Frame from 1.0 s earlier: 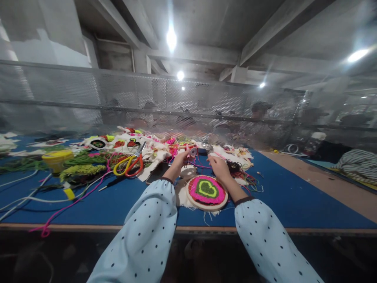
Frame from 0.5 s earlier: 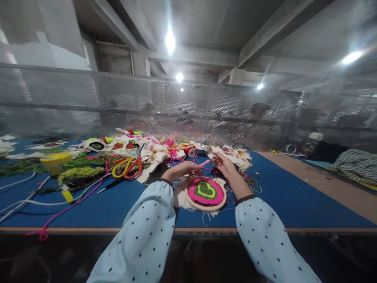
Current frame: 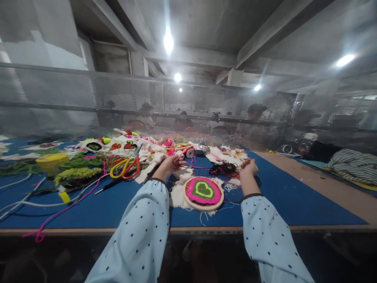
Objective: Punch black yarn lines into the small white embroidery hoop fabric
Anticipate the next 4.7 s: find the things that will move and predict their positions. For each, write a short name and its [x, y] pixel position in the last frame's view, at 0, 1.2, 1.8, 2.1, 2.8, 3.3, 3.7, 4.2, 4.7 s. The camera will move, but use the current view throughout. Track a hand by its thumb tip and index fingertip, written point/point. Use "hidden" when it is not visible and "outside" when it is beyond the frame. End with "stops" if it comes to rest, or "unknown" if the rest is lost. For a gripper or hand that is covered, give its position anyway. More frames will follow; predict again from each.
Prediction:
black yarn strand: [212, 163] [209, 170] [208, 171] [208, 170] [207, 174] [209, 172] [209, 172] [213, 170] [213, 169]
right hand: [248, 156]/[245, 158] [221, 150]/[219, 152] [215, 151]/[212, 151] [214, 153]/[212, 151] [207, 155]/[206, 162] [216, 151]/[214, 157] [217, 150]/[214, 160] [223, 148]/[221, 163] [226, 148]/[222, 161]

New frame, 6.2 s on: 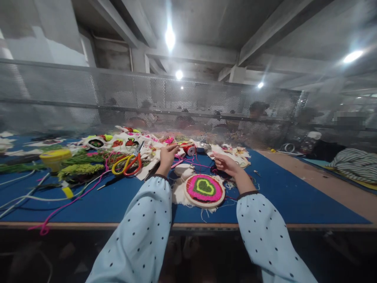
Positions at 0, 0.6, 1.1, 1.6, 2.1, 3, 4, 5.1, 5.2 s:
black yarn strand: [212, 165] [208, 164] [204, 162] [200, 162] [199, 163] [211, 164] [210, 163] [200, 158] [201, 158]
left hand: [179, 147]/[179, 145] [186, 158]/[187, 160] [186, 157]/[188, 157] [196, 160]/[198, 161] [200, 165]/[199, 165] [200, 169]/[200, 171] [198, 163]/[198, 166] [194, 160]/[196, 160] [195, 160]/[196, 161]
right hand: [214, 156]/[211, 156] [215, 158]/[212, 157] [210, 161]/[208, 161] [204, 160]/[201, 160] [201, 163]/[199, 164] [223, 156]/[220, 156] [225, 161]/[223, 156] [202, 161]/[202, 162] [203, 160]/[203, 161]

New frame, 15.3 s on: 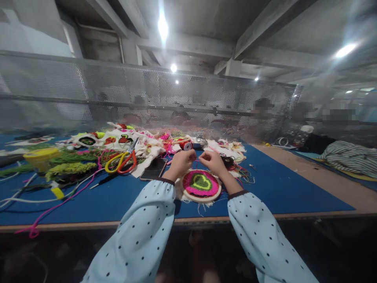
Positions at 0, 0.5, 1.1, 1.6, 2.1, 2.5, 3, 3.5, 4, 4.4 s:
black yarn strand: [197, 157] [196, 159] [196, 157] [198, 157] [197, 155] [198, 154] [197, 154] [196, 155] [196, 149] [197, 144]
left hand: [194, 159]/[194, 158] [191, 161]/[193, 163] [192, 158]/[194, 158] [193, 159]/[195, 160] [193, 157]/[196, 155] [194, 157]/[196, 157] [195, 156]/[197, 155] [194, 157]/[197, 153] [198, 145]/[197, 145] [199, 135]/[199, 135]
right hand: [199, 158]/[199, 161] [198, 162]/[198, 164] [197, 158]/[197, 160] [200, 157]/[198, 158] [198, 157]/[197, 158] [200, 154]/[198, 156] [200, 154]/[198, 156] [198, 157]/[197, 158] [197, 154]/[197, 156] [197, 154]/[196, 154]

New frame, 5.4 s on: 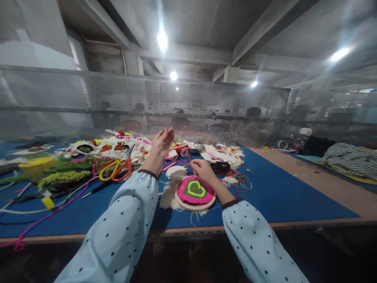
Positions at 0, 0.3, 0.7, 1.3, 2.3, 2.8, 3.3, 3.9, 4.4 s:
black yarn strand: [183, 149] [181, 161] [184, 165] [190, 162] [196, 167] stops
left hand: [168, 130]/[167, 130] [167, 156]/[168, 159] [167, 165]/[167, 165] [167, 154]/[166, 154] [179, 155]/[179, 157] [184, 158]/[186, 159] unknown
right hand: [191, 164]/[187, 168] [198, 163]/[194, 166] [198, 164]/[195, 168] [208, 165]/[205, 168] [213, 172]/[210, 174] [211, 173]/[207, 176] stops

